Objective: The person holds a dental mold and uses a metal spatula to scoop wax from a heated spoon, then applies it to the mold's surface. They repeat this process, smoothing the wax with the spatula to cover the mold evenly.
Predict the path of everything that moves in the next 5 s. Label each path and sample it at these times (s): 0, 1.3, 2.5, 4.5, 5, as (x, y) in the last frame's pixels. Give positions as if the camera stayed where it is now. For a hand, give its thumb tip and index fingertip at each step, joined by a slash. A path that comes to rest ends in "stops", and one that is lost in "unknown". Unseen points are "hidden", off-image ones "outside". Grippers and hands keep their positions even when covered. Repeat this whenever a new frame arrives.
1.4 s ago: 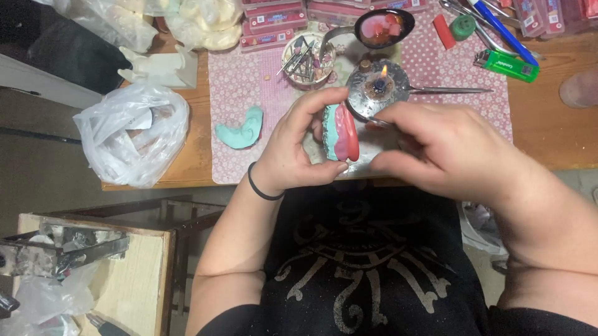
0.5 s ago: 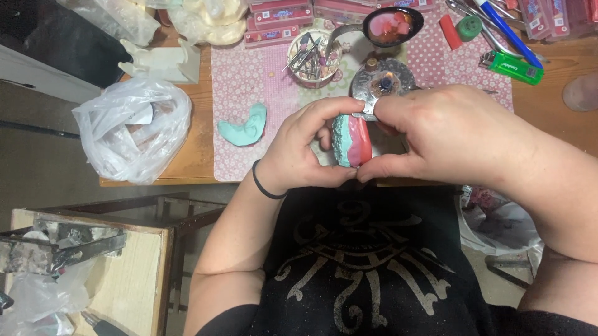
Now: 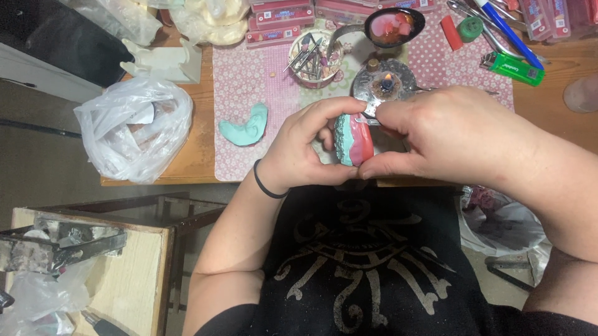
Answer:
teal dental mold with red wax rim: (353, 140) (351, 128) (349, 119) (339, 103) (333, 102)
flat-handled metal scalpel: (373, 121) (375, 127) (375, 126) hidden (485, 8)
left hand: (355, 172)/(359, 110) (356, 160)/(356, 98) (358, 152)/(350, 88) (352, 132)/(330, 72) (341, 128)/(326, 69)
right hand: (365, 175)/(402, 138) (365, 158)/(406, 136) (366, 150)/(409, 137) unknown

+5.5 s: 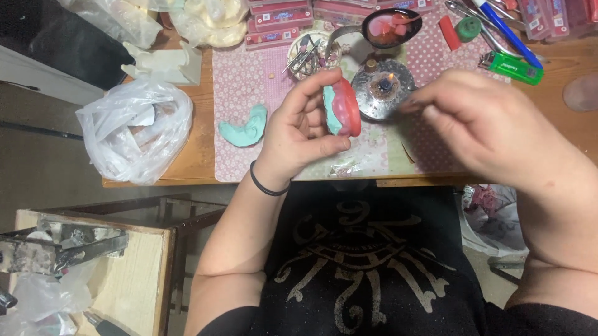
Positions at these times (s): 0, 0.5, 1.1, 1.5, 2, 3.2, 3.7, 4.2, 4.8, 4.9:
teal dental mold with red wax rim: (341, 107) (356, 127) (356, 129) (357, 128) (354, 123) (344, 109) (330, 102) (336, 107) (347, 121) (346, 121)
flat-handled metal scalpel: (404, 111) (380, 119) (381, 121) (382, 124) (381, 129) hidden hidden hidden (371, 114) (372, 114)
left hand: (350, 144)/(334, 76) (360, 163)/(355, 98) (360, 165)/(355, 102) (361, 163)/(356, 102) (360, 157)/(353, 98) (353, 138)/(339, 83) (343, 137)/(324, 75) (352, 144)/(333, 80) (356, 161)/(342, 93) (356, 162)/(342, 94)
right hand: (432, 109)/(416, 102) (371, 161)/(411, 129) (372, 162)/(407, 129) (371, 160)/(417, 136) (370, 151)/(415, 138) (365, 120)/(429, 122) unknown

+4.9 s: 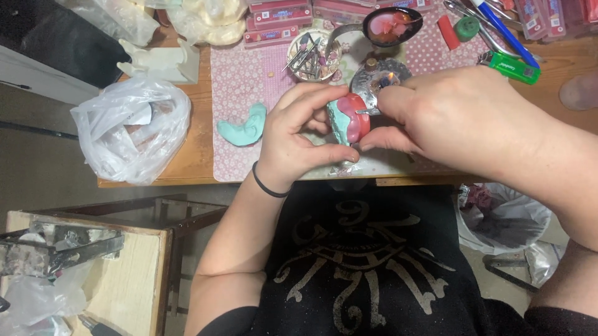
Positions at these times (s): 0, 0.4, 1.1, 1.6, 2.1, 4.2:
teal dental mold with red wax rim: (348, 119) (347, 118) (343, 113) (342, 111) (341, 109) (321, 96)
left hand: (357, 160)/(343, 91) (357, 157)/(343, 91) (352, 147)/(338, 91) (352, 145)/(336, 90) (349, 139)/(335, 90) (315, 115)/(317, 65)
right hand: (366, 141)/(408, 118) (364, 140)/(404, 121) (355, 134)/(404, 122) (352, 128)/(399, 122) (350, 133)/(397, 118) unknown

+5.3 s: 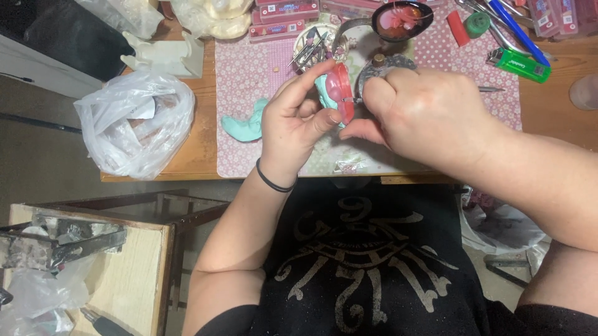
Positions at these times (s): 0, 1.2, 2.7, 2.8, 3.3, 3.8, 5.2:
teal dental mold with red wax rim: (335, 93) (321, 86) (332, 93) (332, 96) (338, 106) (334, 95) (349, 109)
flat-handled metal scalpel: (358, 100) (345, 113) (501, 11) (476, 37) (458, 65) (474, 67) (474, 67)
thin metal wax spatula: (488, 89) (488, 89) (488, 89) (488, 89) (488, 89) (464, 85) (511, 22)
left hand: (339, 113)/(327, 65) (316, 105)/(313, 57) (349, 129)/(318, 54) (349, 126)/(320, 49) (358, 132)/(324, 62) (349, 119)/(321, 62) (366, 132)/(349, 70)
right hand: (338, 136)/(391, 104) (331, 125)/(373, 121) (512, 26)/(501, 16) (493, 44)/(485, 34) (466, 68)/(454, 61) (483, 96)/(475, 95) (498, 45)/(482, 47)

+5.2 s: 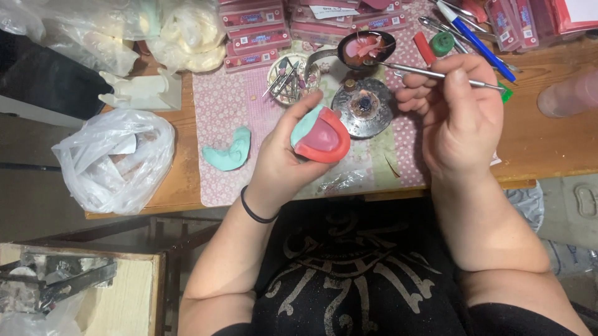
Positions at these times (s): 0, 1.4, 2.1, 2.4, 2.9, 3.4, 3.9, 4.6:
thin metal wax spatula: (435, 75) (389, 140) (426, 110) (428, 110) (427, 111) (419, 132) (397, 141) (399, 143)
left hand: (339, 156)/(318, 97) (342, 162)/(324, 108) stops
right hand: (453, 69)/(440, 70) (405, 147)/(393, 137) (431, 102)/(423, 102) (432, 102)/(422, 103) (432, 102)/(422, 102) (418, 131)/(400, 123) (399, 147)/(381, 135) (402, 150)/(384, 140)

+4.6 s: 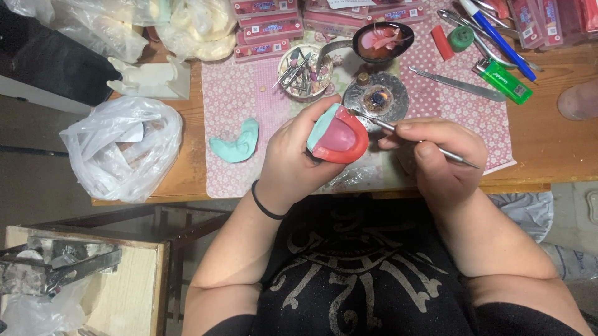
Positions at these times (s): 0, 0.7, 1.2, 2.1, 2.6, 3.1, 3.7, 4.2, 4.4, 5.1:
teal dental mold with red wax rim: (337, 135) (337, 135) (337, 135) (336, 135) (328, 130) (328, 121) (337, 128) stops
thin metal wax spatula: (414, 139) (400, 145) (402, 145) (409, 144) (441, 106) (465, 93) (457, 74) (388, 151) (388, 150) (390, 156)
left hand: (350, 154)/(334, 101) (351, 155)/(335, 100) (353, 156)/(335, 101) (349, 154)/(335, 99) (342, 146)/(328, 89) (340, 146)/(321, 81) (348, 159)/(331, 95) stops
right hand: (417, 146)/(399, 135) (405, 151)/(388, 136) (404, 152)/(388, 135) (415, 147)/(398, 137) (454, 100)/(433, 98) (469, 84)/(456, 84) (466, 70)/(454, 66) (401, 159)/(385, 147) (397, 161)/(383, 149) (403, 163)/(388, 153)

